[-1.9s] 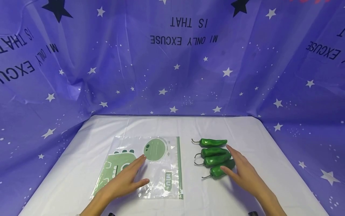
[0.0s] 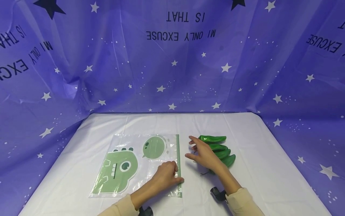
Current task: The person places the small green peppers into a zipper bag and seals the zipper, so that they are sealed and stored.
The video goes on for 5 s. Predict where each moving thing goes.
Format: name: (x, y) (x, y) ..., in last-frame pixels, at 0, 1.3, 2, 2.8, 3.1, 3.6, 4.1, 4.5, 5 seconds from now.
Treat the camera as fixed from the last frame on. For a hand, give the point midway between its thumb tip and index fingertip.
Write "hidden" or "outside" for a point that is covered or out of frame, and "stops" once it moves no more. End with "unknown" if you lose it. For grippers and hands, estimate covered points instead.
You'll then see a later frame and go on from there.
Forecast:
clear zipper bag with green dinosaur print: (140, 165) (141, 164) (140, 165) (138, 165) (138, 166) (138, 165) (137, 164) (137, 159) (137, 160)
left hand: (179, 178) (173, 176) (172, 171) (162, 153) (161, 153) (164, 157) (164, 161) (165, 162) (163, 165)
right hand: (186, 146) (179, 148) (177, 149) (176, 150) (176, 149) (175, 151) (175, 154) (172, 153) (173, 156)

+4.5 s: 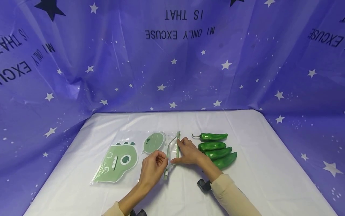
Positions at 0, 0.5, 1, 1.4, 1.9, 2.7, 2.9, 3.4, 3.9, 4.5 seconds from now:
slender green pepper: (212, 137) (212, 137) (212, 137) (212, 137) (212, 137) (212, 137) (212, 137) (212, 137) (212, 137) (206, 133)
right hand: (173, 151) (174, 154) (174, 151) (173, 149) (176, 143) (220, 130) (225, 132) (225, 137) (226, 137) (221, 132)

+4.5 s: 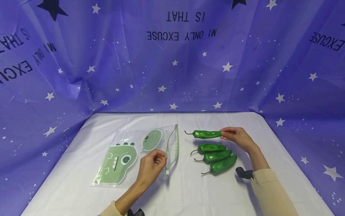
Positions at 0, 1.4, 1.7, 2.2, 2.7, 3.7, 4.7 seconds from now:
clear zipper bag with green dinosaur print: (137, 156) (143, 156) (144, 156) (147, 155) (147, 156) (146, 159) (146, 159)
slender green pepper: (206, 134) (188, 133) (183, 132) (177, 131) (174, 133) (168, 138) (166, 139)
left hand: (165, 159) (171, 160) (172, 160) (172, 158) (172, 158) (168, 153) (168, 155)
right hand: (221, 134) (200, 129) (195, 129) (187, 129) (183, 130) (180, 135) (219, 139)

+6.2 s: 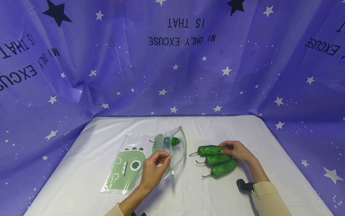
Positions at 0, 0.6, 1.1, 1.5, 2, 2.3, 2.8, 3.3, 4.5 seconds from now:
green pepper: (211, 150) (212, 145) (210, 133) (203, 137) (197, 137) (194, 138) (188, 141) (184, 140) (175, 139)
left hand: (168, 159) (169, 159) (169, 159) (170, 158) (171, 157) (172, 158) (173, 158) (174, 159) (176, 160)
right hand: (220, 150) (221, 145) (222, 135) (214, 136) (206, 135) (202, 135) (195, 138) (192, 136) (184, 139)

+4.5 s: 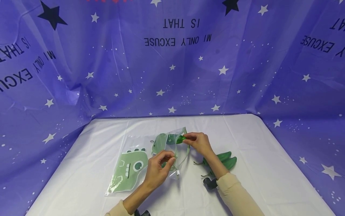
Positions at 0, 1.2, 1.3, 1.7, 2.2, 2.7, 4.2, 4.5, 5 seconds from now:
green pepper: (173, 139) (173, 142) (173, 144) (172, 146) (172, 146) (172, 146) (171, 149) (171, 150) hidden
green pepper: (219, 158) (219, 158) (219, 158) (219, 158) (219, 158) (215, 158) (200, 142) (193, 145) (187, 147)
right hand: (182, 139) (184, 142) (184, 142) (193, 141) (226, 150) (227, 154) (214, 140) (206, 142) (198, 146)

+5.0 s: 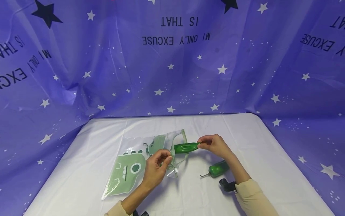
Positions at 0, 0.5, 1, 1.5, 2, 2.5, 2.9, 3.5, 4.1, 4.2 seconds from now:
green pepper: (185, 148) (179, 149) (176, 147) (175, 146) (174, 145) (172, 146) (172, 147) stops
left hand: (171, 158) (171, 158) (174, 160) (176, 162) (176, 162) (175, 162) stops
right hand: (197, 146) (191, 147) (186, 146) (185, 143) (183, 141) (182, 144) (184, 145) (218, 147) (231, 159) (231, 160)

